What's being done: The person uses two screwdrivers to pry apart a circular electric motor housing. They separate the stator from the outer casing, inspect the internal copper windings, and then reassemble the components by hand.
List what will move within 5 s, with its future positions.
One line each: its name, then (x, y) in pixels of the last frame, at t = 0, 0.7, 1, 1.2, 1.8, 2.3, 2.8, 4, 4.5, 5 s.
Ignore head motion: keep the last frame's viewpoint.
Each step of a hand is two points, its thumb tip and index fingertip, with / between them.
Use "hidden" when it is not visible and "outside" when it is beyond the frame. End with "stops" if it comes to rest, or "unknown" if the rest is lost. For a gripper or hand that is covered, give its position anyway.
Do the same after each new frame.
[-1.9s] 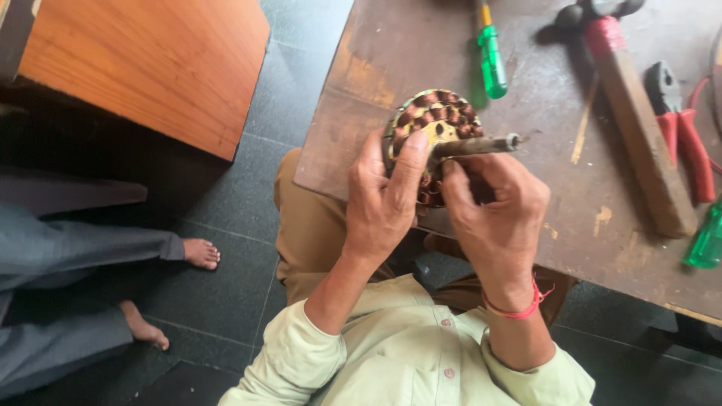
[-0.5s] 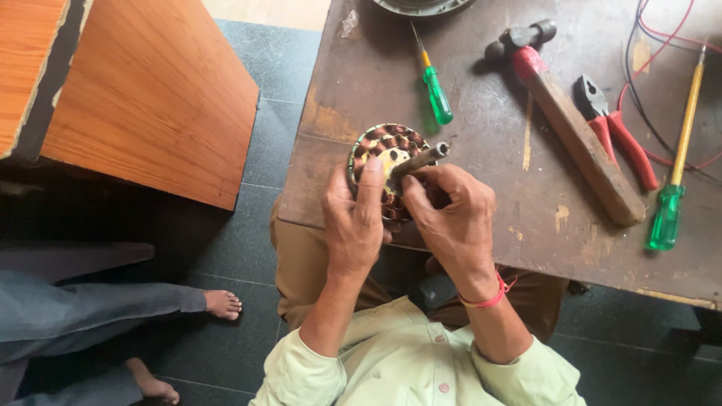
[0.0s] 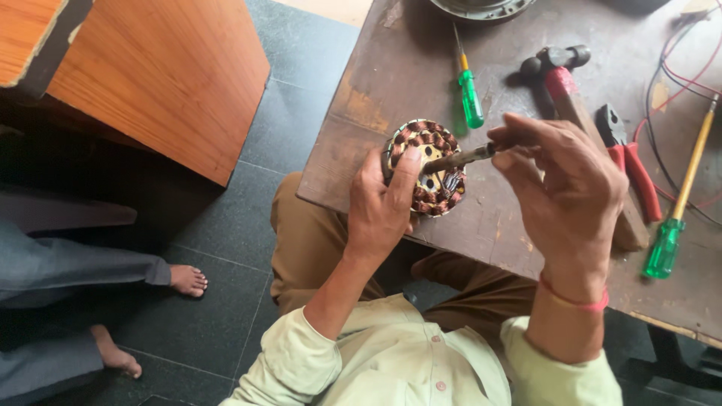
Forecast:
round motor stator with copper windings and shaft: (424, 167) (428, 168) (429, 166) (426, 163) (435, 179) (448, 198) (446, 199) (440, 183) (452, 183) (459, 183)
left hand: (415, 153)/(411, 165) (413, 151)/(417, 162) (415, 147)/(414, 160) (414, 147)/(411, 157) (421, 142)/(403, 138) (466, 173)/(461, 149) (464, 173)/(464, 145) unknown
right hand: (499, 156)/(517, 120) (517, 133)/(525, 108) (498, 142)/(500, 127) (509, 151)/(508, 135) (513, 153)/(493, 141) (506, 161)/(467, 149) (529, 161)/(506, 151) (465, 176)/(470, 169) (477, 158)/(484, 159) (498, 130)/(510, 130)

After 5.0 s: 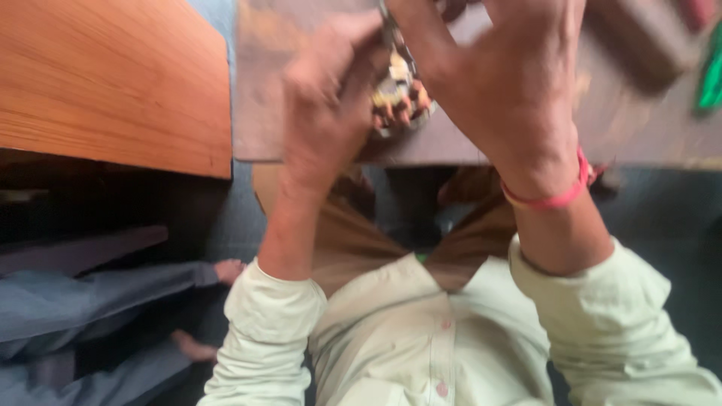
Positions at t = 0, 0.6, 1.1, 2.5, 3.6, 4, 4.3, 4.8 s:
left hand: (378, 59)/(380, 31) (381, 82)/(390, 45) (373, 72)/(377, 38) (382, 80)/(384, 45) (377, 77)/(375, 50) (382, 84)/(380, 56) (378, 81)/(377, 51) (381, 87)/(378, 61)
right hand: outside (419, 43)/outside (432, 38)/outside (429, 44)/(425, 1) (419, 60)/(428, 33) (392, 26)/outside outside (419, 53)/(389, 33)

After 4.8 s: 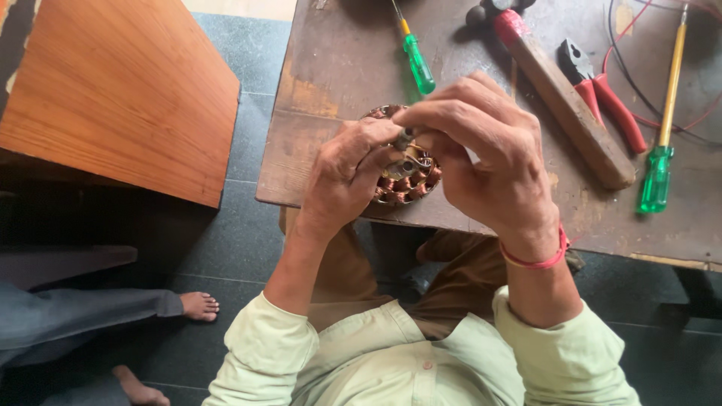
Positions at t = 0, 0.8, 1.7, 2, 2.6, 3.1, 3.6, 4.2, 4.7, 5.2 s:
round motor stator with copper windings and shaft: (400, 158) (396, 150) (397, 150) (402, 150) (383, 166) (383, 166) (390, 159) (407, 149) (451, 98) (488, 75)
short green-handled screwdriver: (411, 46) (411, 46) (411, 46) (411, 46) (411, 46) (411, 46) (420, 57) (580, 30) (581, 48) (581, 48)
left hand: (393, 148)/(395, 129) (392, 142)/(392, 114) (395, 141)/(398, 109) (396, 146)/(394, 109) (352, 269)/(311, 199) (370, 187)/(319, 103) (432, 212)/(370, 107) (425, 198)/(391, 91) (453, 142)/(420, 24) (481, 122)/(461, 7)
right hand: (433, 132)/(416, 118) (440, 150)/(447, 138) (464, 142)/(475, 125) (467, 163)/(469, 149) (451, 317)/(410, 278) (538, 121)/(558, 89) (443, 84)/(432, 61) (588, 60)/(591, 48) (593, 98)/(605, 76) (535, 168)/(541, 148)

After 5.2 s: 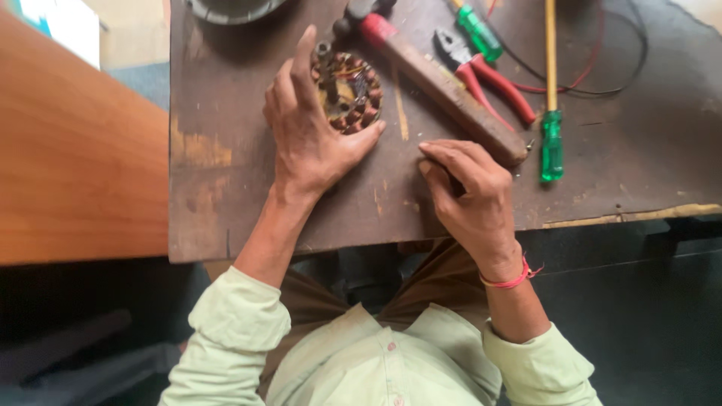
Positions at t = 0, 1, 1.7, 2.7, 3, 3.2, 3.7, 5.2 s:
round motor stator with copper windings and shaft: (343, 95) (337, 110) (336, 101) (326, 105) (331, 105) (337, 106) (338, 107) (336, 118)
left hand: (380, 127)/(303, 33) (348, 180)/(315, 55) (351, 174)/(332, 69) (351, 179)/(333, 77) (349, 174)/(332, 75) (350, 175)/(335, 76) (352, 181)/(337, 78) (302, 113)/(300, 113)
right hand: (429, 165)/(427, 146) (402, 154)/(407, 142) (386, 145)/(393, 135) (386, 144)/(381, 127) (400, 137)/(399, 120) (395, 136)/(392, 117) (388, 143)/(385, 113) (387, 142)/(391, 112)

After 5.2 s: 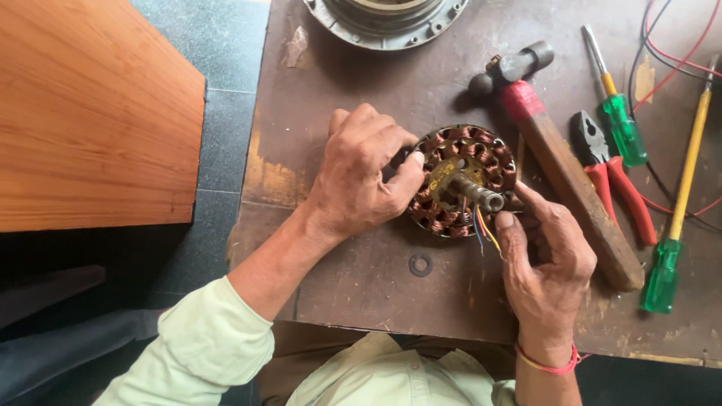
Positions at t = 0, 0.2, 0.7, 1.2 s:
left hand: (415, 160)/(411, 156) (413, 157)/(408, 155) (405, 202)/(399, 170) (421, 223)/(411, 189)
right hand: (503, 214)/(520, 183) (499, 214)/(518, 180) (489, 215)/(523, 171) (497, 223)/(535, 184)

